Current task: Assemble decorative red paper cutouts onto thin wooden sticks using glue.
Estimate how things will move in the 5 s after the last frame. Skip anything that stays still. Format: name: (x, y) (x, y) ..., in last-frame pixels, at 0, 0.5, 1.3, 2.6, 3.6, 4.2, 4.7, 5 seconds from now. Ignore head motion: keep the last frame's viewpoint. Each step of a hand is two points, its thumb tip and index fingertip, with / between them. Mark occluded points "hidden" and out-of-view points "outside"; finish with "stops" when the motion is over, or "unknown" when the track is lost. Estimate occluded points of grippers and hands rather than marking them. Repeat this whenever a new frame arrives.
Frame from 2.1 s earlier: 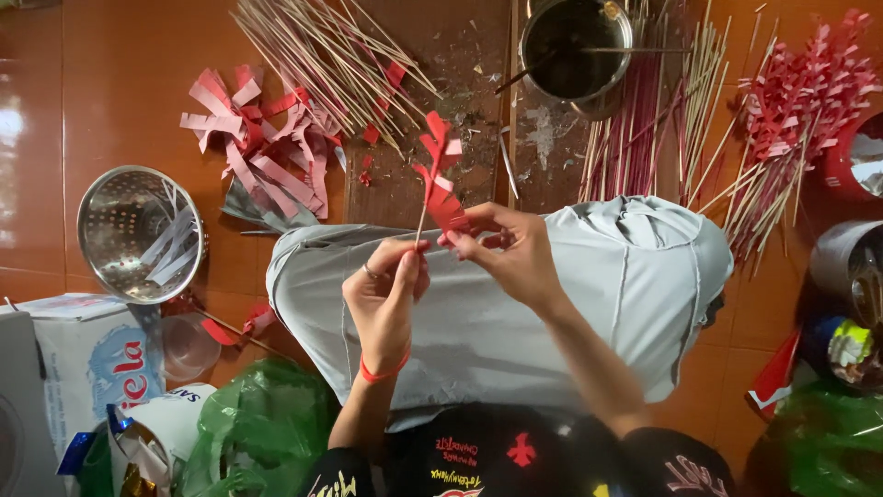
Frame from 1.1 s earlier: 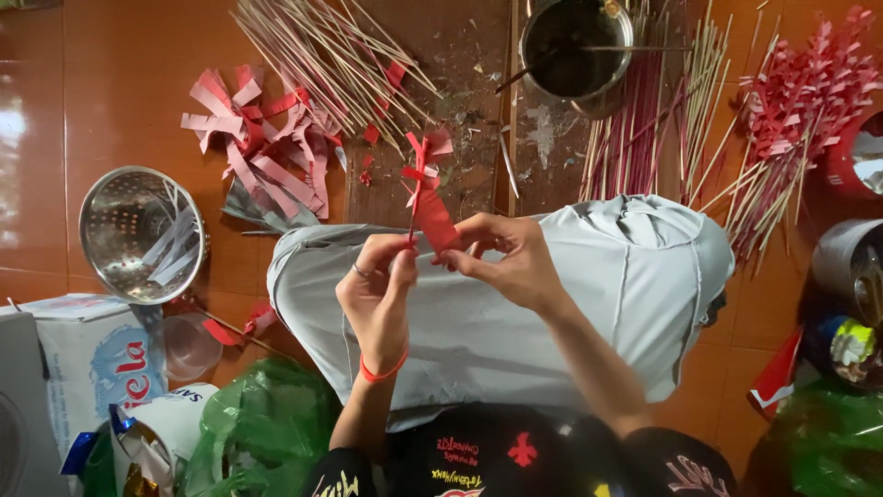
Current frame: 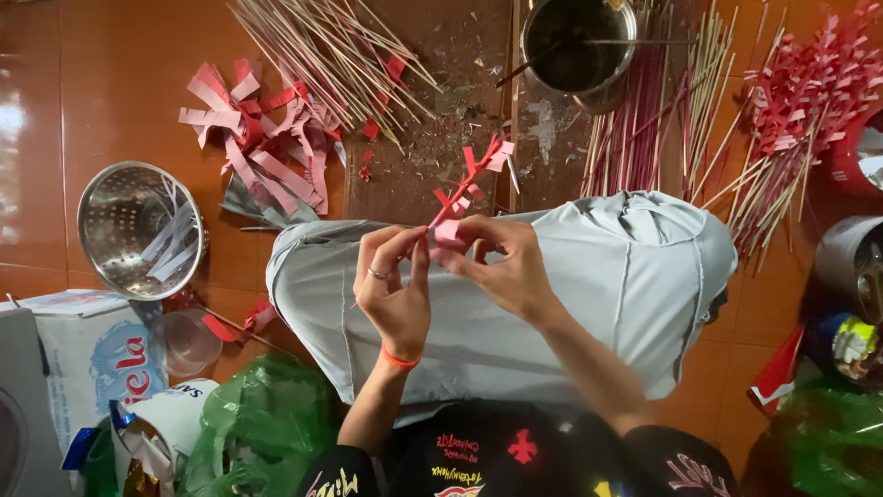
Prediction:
thin wooden stick with red paper fringe: (441, 215) (449, 221) (471, 196) (453, 187) (480, 191) (488, 181) (488, 174) (489, 172)
left hand: (425, 242)/(418, 230) (428, 245)/(423, 232) (436, 251)/(443, 246) (431, 249)/(437, 243) (442, 241)/(434, 238) (439, 252)/(456, 251) (435, 265)/(454, 267) (438, 258)/(444, 252)
right hand: (439, 256)/(444, 240) (448, 240)/(443, 228) (467, 227)/(465, 226) (463, 227)/(459, 220) (459, 229)/(457, 224) (470, 229)/(464, 223) (473, 235)/(462, 235) (474, 235)/(468, 229)

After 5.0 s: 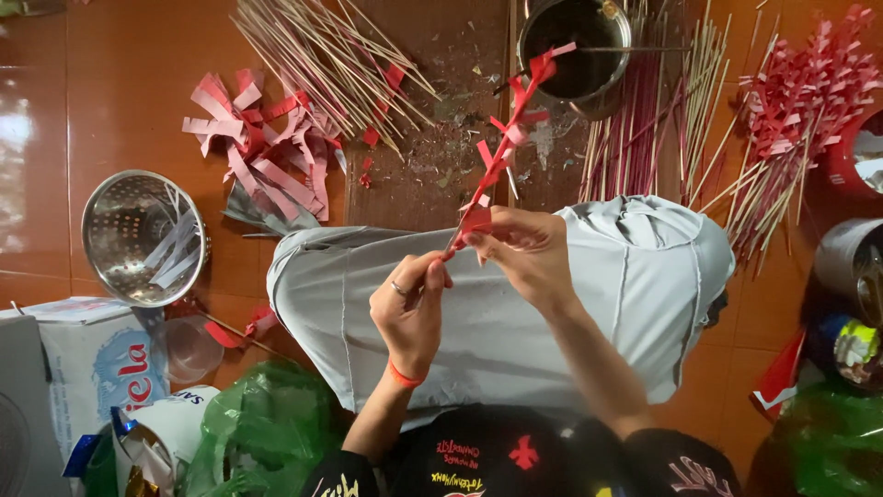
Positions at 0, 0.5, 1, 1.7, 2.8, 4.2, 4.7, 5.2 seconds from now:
thin wooden stick with red paper fringe: (488, 175) (516, 186) (495, 176) (472, 160) (493, 119) (414, 111) (400, 130) (400, 130)
left hand: (438, 261)/(444, 254) (449, 251)/(443, 245) (457, 249)/(463, 223) (456, 235)/(464, 224) (469, 177)/(476, 175) (433, 175)/(440, 168) (417, 180)/(423, 174) (417, 176)/(422, 166)
right hand: (474, 238)/(467, 232) (475, 234)/(471, 227) (477, 238)/(472, 225) (476, 223)/(470, 222) (560, 71)/(579, 113) (494, 232)/(508, 168) (471, 290)/(490, 241) (494, 277)/(484, 253)

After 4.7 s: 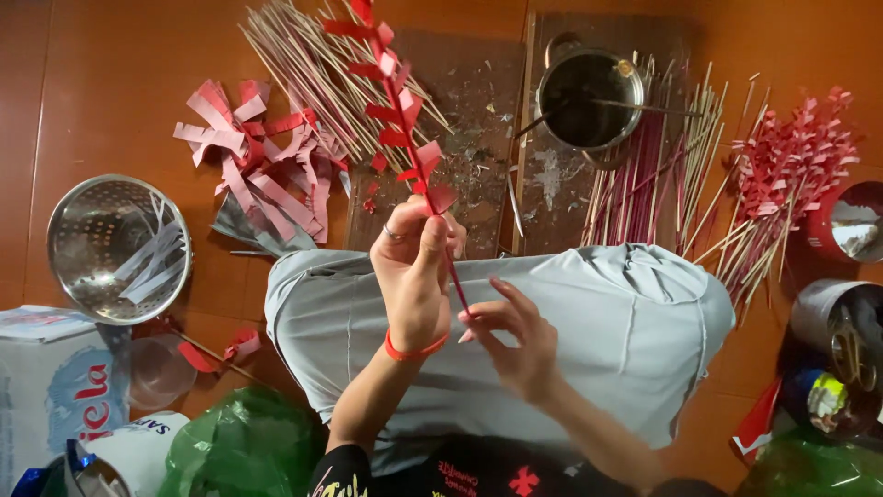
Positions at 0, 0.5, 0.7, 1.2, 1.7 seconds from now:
thin wooden stick with red paper fringe: (417, 163) (415, 162) (390, 172) (395, 172) (468, 147)
left hand: (438, 221)/(443, 215) (439, 217)/(443, 206) (434, 217)/(443, 214) (438, 209)/(455, 188) (473, 211)/(487, 182)
right hand: (471, 326)/(497, 279) (495, 314)/(484, 287) (514, 311)/(489, 280) (507, 300)/(504, 270) (538, 296)/(502, 298)

